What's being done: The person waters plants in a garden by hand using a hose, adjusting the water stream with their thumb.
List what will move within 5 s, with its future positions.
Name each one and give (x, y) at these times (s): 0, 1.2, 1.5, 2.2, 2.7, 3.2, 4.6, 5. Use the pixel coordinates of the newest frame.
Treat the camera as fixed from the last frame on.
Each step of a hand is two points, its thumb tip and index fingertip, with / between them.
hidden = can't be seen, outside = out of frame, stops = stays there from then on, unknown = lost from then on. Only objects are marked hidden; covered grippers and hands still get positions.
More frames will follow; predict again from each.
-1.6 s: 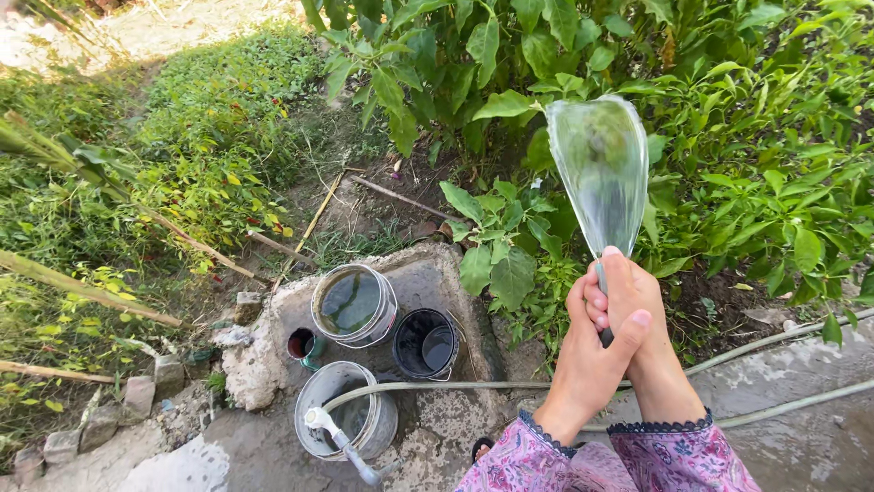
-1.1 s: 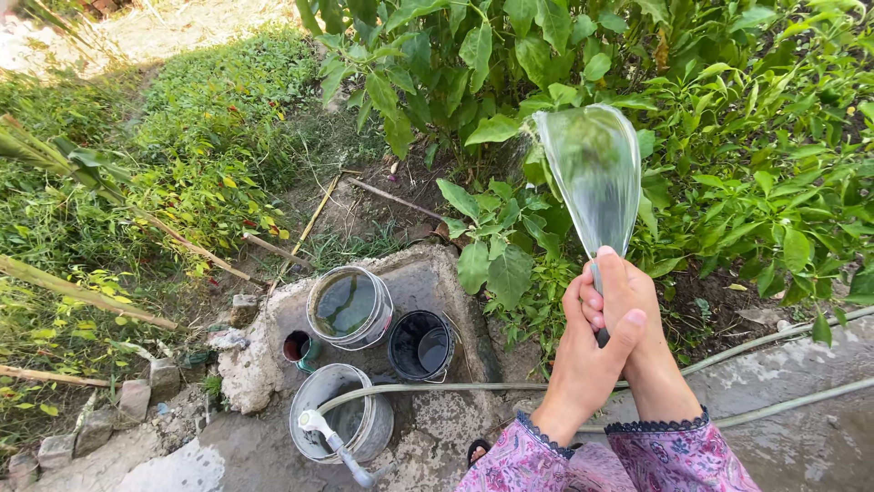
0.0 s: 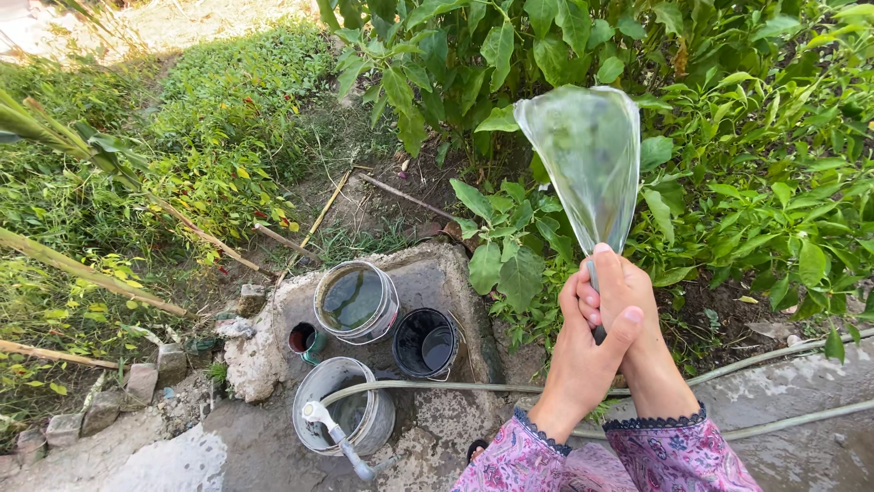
grey-green garden hose: (598, 331) (597, 333) (599, 331) (607, 193) (602, 207) (646, 290) outside outside
left hand: (634, 317)/(581, 270) (633, 318)/(580, 268) (635, 317)/(581, 269) (595, 207)/(609, 215) (593, 224)/(603, 236) (626, 298)/(648, 321) outside outside

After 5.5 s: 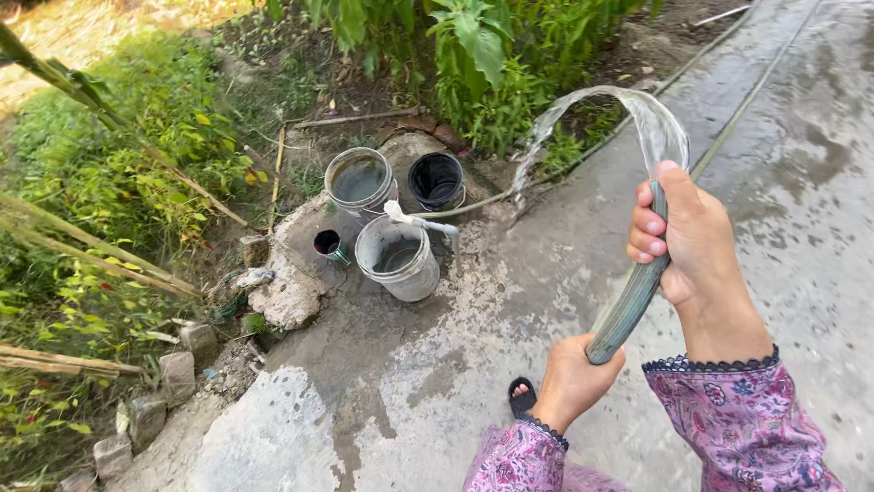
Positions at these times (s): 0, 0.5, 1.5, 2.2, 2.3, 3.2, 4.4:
grey-green garden hose: (631, 303) outside outside outside outside outside outside
left hand: (620, 349)/(611, 355) outside outside outside outside outside outside
right hand: (667, 161)/(648, 196) (694, 398)/(661, 426) outside outside outside outside outside

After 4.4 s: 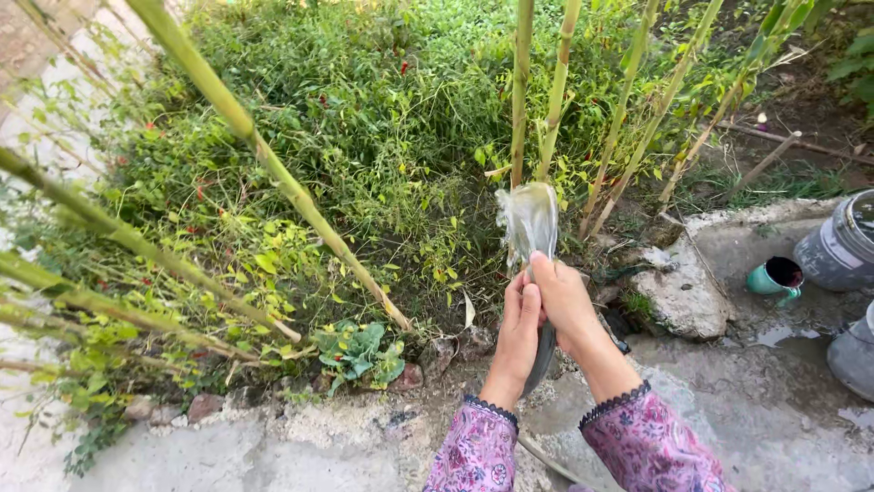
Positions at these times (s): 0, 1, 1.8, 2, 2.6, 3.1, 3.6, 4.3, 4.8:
grey-green garden hose: (541, 355) (516, 252) (526, 261) (523, 262) (527, 258) (533, 252) (529, 249) stops
left hand: (529, 286)/(537, 271) (534, 255)/(525, 263) (549, 265)/(534, 255) (544, 263)/(527, 251) (541, 258)/(532, 261) (543, 250)/(533, 253) stops
right hand: (537, 255)/(527, 283) (529, 226)/(514, 251) (530, 234)/(524, 265) (529, 236)/(522, 266) (535, 238)/(525, 259) (543, 232)/(529, 255) (539, 228)/(526, 251) (533, 229)/(526, 260) (532, 229)/(524, 260)

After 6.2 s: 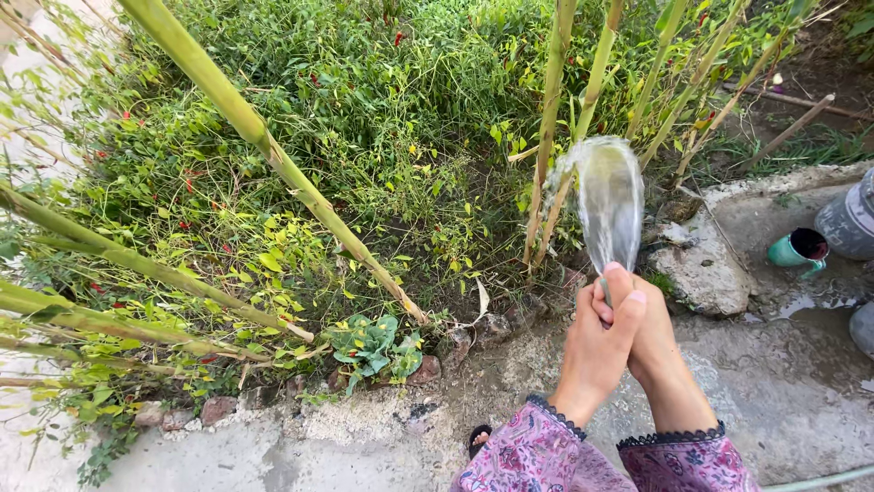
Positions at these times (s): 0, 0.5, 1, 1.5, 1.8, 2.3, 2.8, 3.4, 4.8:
grey-green garden hose: (605, 291) (605, 294) (603, 295) (606, 295) (603, 296) (603, 296) (613, 299) (610, 297) (591, 269)
left hand: (638, 300)/(609, 295) (637, 304)/(612, 299) (635, 304)/(612, 299) (635, 304)/(614, 297) (632, 305)/(611, 296) (633, 306)/(609, 295) (643, 308)/(618, 307) (640, 308)/(614, 302) (620, 281)/(598, 262)
right hand: (611, 267)/(600, 299) (614, 269)/(598, 297) (611, 271)/(596, 301) (613, 273)/(597, 302) (612, 273)/(595, 302) (611, 273)/(596, 302) (620, 276)/(607, 306) (618, 274)/(603, 303) (602, 244)/(587, 275)

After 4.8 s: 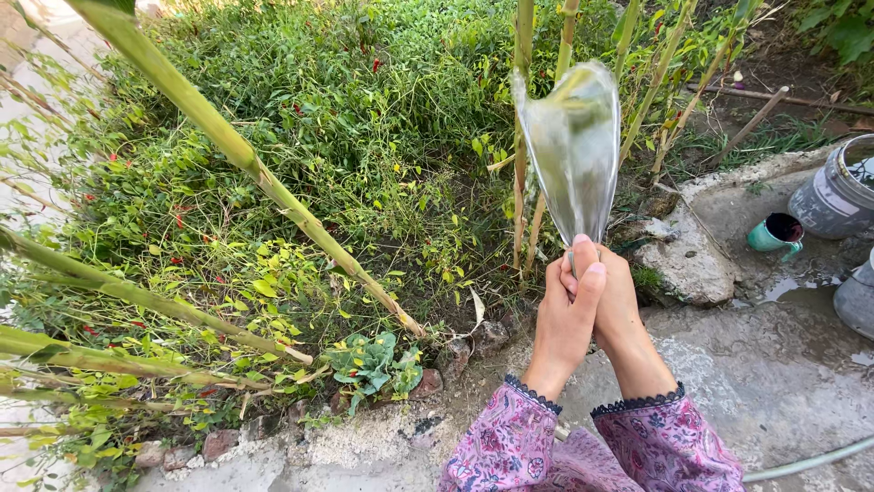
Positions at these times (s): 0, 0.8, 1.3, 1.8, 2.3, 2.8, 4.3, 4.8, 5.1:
grey-green garden hose: (571, 264) (569, 266) (568, 267) (595, 256) (629, 252) (630, 252) (598, 207) (612, 212) (619, 211)
left hand: (597, 272)/(578, 256) (596, 275)/(578, 265) (595, 272)/(577, 268) (630, 277)/(598, 255) (675, 293)/(626, 248) (671, 290)/(627, 249) (634, 226)/(603, 199) (654, 216)/(615, 201) (661, 219)/(615, 205)
right hand: (579, 239)/(569, 270) (576, 243)/(566, 272) (576, 243)/(563, 272) (605, 232)/(591, 261) (643, 225)/(623, 258) (640, 225)/(622, 254) (612, 187)/(597, 220) (618, 188)/(608, 218) (626, 189)/(616, 220)

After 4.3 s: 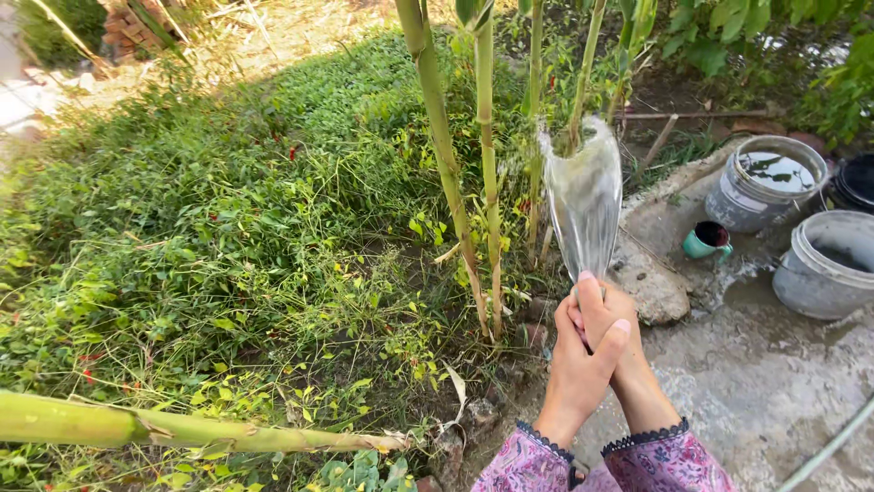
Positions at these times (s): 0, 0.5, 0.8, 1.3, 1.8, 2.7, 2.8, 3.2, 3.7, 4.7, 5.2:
grey-green garden hose: (576, 303) (590, 301) (596, 298) (603, 295) (608, 297) (606, 301) (608, 302) (609, 299) (608, 296) (627, 231) (628, 257)
left hand: (623, 329)/(579, 293) (636, 307)/(589, 287) (644, 310)/(590, 291) (651, 311)/(597, 289) (655, 314)/(603, 290) (655, 315)/(598, 299) (656, 315)/(600, 298) (659, 315)/(602, 295) (658, 310)/(603, 292) (692, 257)/(621, 224) (686, 282)/(620, 256)
right hand: (583, 277)/(578, 312) (588, 271)/(587, 304) (596, 271)/(595, 305) (605, 271)/(600, 302) (611, 269)/(606, 302) (608, 277)/(602, 307) (607, 277)/(603, 308) (610, 275)/(605, 307) (609, 270)/(603, 301) (634, 197)/(620, 233) (631, 230)/(622, 263)

